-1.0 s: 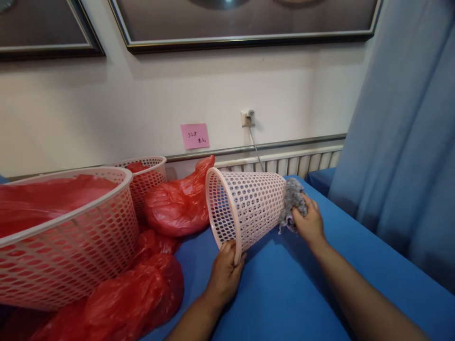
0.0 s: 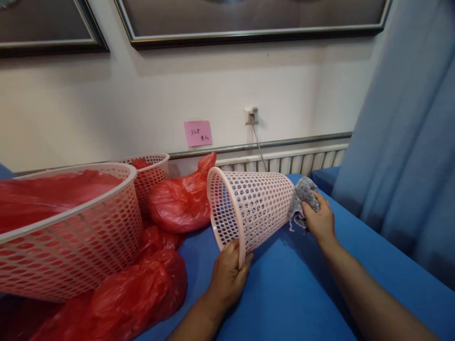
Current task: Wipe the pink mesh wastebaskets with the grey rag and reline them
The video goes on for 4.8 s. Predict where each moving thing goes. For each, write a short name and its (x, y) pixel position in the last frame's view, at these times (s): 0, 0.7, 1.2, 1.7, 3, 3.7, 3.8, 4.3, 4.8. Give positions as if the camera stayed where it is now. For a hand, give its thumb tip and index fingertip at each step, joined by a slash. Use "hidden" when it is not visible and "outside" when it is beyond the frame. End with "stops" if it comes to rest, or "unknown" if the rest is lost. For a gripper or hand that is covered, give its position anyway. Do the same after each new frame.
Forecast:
small pink mesh wastebasket: (249, 208) (256, 210) (257, 202) (251, 210) (265, 207) (254, 209) (259, 205) (255, 212) (265, 206)
grey rag: (303, 200) (310, 204) (260, 251) (306, 203) (262, 254) (278, 229) (275, 245) (301, 200) (265, 253)
left hand: (251, 255)/(258, 243) (252, 259)/(262, 254) (259, 270)/(261, 254) (253, 259)/(260, 244) (259, 269)/(256, 253) (255, 270)/(269, 259) (258, 268)/(272, 259) (254, 263)/(267, 253) (260, 267)/(261, 244)
right hand: (302, 203)/(306, 192) (310, 200)/(313, 193) (270, 287)/(253, 270) (308, 199)/(311, 192) (275, 284)/(256, 264) (285, 251)/(276, 229) (278, 273)/(268, 253) (304, 210)/(302, 196) (279, 277)/(261, 261)

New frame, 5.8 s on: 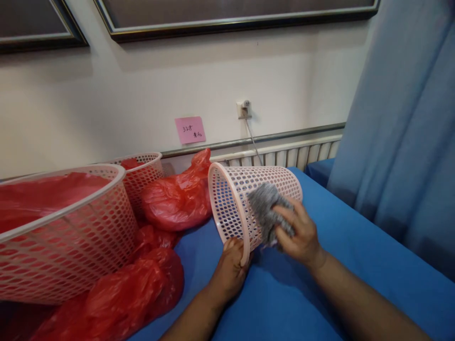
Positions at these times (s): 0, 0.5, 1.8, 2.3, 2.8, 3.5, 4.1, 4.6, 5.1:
small pink mesh wastebasket: (253, 203) (255, 203) (250, 203) (258, 202) (255, 207) (254, 204) (251, 205) (255, 208) (262, 198)
grey rag: (270, 211) (270, 219) (292, 197) (270, 224) (310, 190) (275, 218) (269, 216) (311, 192) (261, 245)
left hand: (252, 254)/(259, 255) (256, 265)/(264, 249) (251, 254)/(255, 254) (251, 259)/(261, 257) (250, 261)/(261, 257) (245, 253)/(252, 241) (252, 267)/(260, 262) (247, 267)/(261, 257) (263, 267)/(264, 255)
right hand: (280, 226)/(272, 210) (276, 243)/(265, 226) (297, 202)/(296, 189) (273, 251)/(260, 236) (313, 194)/(315, 182) (285, 223)/(277, 209) (276, 241)/(265, 221) (311, 192)/(311, 181) (279, 279)/(259, 264)

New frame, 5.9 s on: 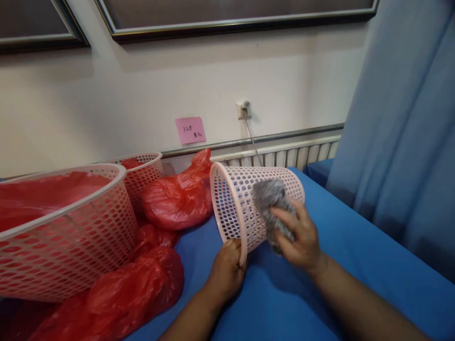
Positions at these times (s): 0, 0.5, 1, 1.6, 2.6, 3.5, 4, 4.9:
small pink mesh wastebasket: (255, 204) (256, 206) (257, 198) (246, 203) (259, 207) (260, 192) (259, 184) (257, 183)
grey rag: (274, 211) (312, 194) (250, 247) (299, 197) (323, 187) (314, 210) (287, 214) (263, 225)
left hand: (249, 255)/(261, 248) (245, 258)/(260, 254) (255, 257)/(249, 239) (245, 249)/(250, 233) (218, 231)/(217, 218) (287, 212)/(279, 181) (273, 185)/(275, 175) (270, 186)/(272, 177)
right hand: (279, 229)/(270, 213) (312, 190)/(313, 182) (264, 275)/(246, 267) (303, 195)/(305, 186) (324, 190)/(328, 181) (317, 207)/(316, 197) (290, 228)/(282, 214) (278, 245)/(265, 232)

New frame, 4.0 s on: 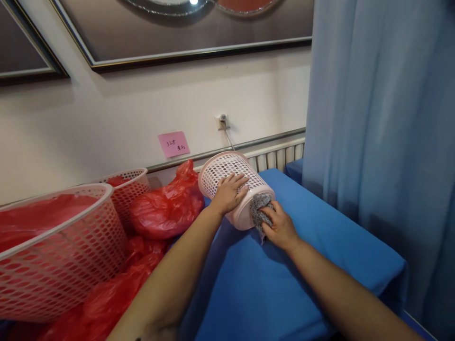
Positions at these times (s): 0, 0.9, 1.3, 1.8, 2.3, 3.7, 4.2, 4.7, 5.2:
grey rag: (261, 211) (239, 223) (243, 236) (248, 227) (281, 195) (270, 226) (272, 226) (271, 226) (268, 225)
right hand: (264, 223)/(257, 212) (253, 238)/(240, 229) (255, 247)/(244, 240) (262, 236)/(249, 227) (280, 205)/(280, 193) (270, 221)/(268, 214) (271, 220)/(267, 214) (269, 220)/(265, 214) (266, 221)/(263, 214)

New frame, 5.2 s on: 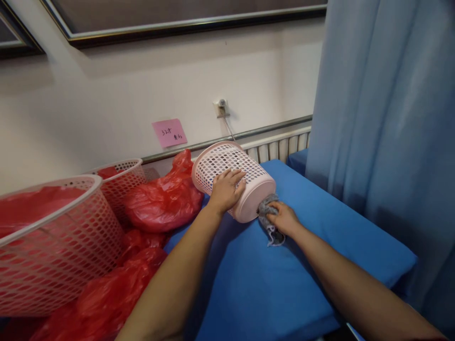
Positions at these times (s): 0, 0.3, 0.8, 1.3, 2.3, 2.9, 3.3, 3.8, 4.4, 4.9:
grey rag: (270, 218) (272, 205) (275, 195) (268, 199) (251, 208) (255, 215) (249, 223) (256, 223) (263, 209) (261, 213)
left hand: (244, 183)/(246, 174) (243, 183)/(246, 174) (244, 183)/(246, 174) (243, 182)/(245, 174) (243, 183)/(245, 174) (244, 183)/(246, 174) (244, 182)/(246, 174) (244, 182)/(246, 174) (256, 189)/(250, 173) (255, 189)/(249, 173)
right hand: (268, 214)/(265, 207) (273, 203)/(270, 196) (275, 197)/(274, 188) (268, 202)/(267, 189) (257, 219)/(245, 207) (258, 221)/(248, 207) (256, 235)/(243, 225) (257, 227)/(248, 219) (267, 212)/(259, 202) (263, 217)/(254, 210)

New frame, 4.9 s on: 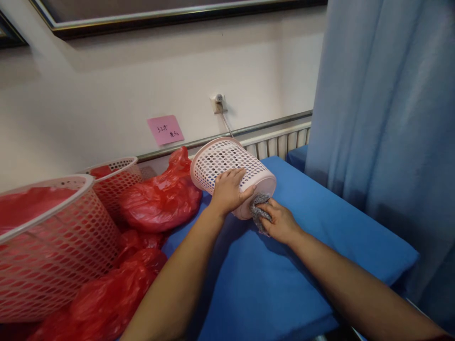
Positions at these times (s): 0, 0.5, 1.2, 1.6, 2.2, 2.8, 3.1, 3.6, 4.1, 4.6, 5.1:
grey rag: (260, 211) (261, 199) (272, 199) (270, 206) (268, 210) (271, 211) (255, 230) (256, 211) (253, 193) (253, 189) hidden
left hand: (254, 187)/(247, 171) (252, 183)/(248, 171) (253, 183)/(248, 171) (253, 183)/(248, 170) (252, 184)/(247, 171) (253, 184)/(248, 171) (253, 183)/(248, 171) (252, 183)/(248, 171) (243, 180)/(246, 174) stops
right hand: (262, 216)/(253, 209) (262, 207)/(256, 191) (271, 197)/(273, 182) (270, 200)/(274, 189) (270, 205)/(267, 196) (272, 205)/(270, 199) (254, 222)/(247, 214) (261, 207)/(257, 195) (261, 202)/(251, 188) (262, 203)/(250, 192) unknown

